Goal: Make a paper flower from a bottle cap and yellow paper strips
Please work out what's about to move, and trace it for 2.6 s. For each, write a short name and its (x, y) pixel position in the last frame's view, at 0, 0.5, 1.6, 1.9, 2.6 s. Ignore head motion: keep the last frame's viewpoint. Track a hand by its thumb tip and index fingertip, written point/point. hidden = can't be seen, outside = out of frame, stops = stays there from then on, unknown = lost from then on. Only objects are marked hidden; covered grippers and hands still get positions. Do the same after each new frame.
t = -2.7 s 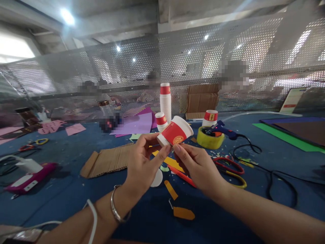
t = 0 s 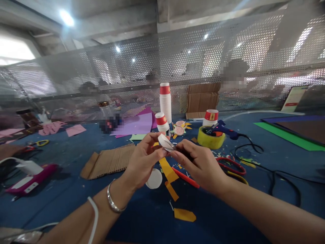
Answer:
right hand: (170, 152)/(177, 158) (172, 152)/(179, 161) (173, 151)/(182, 161) stops

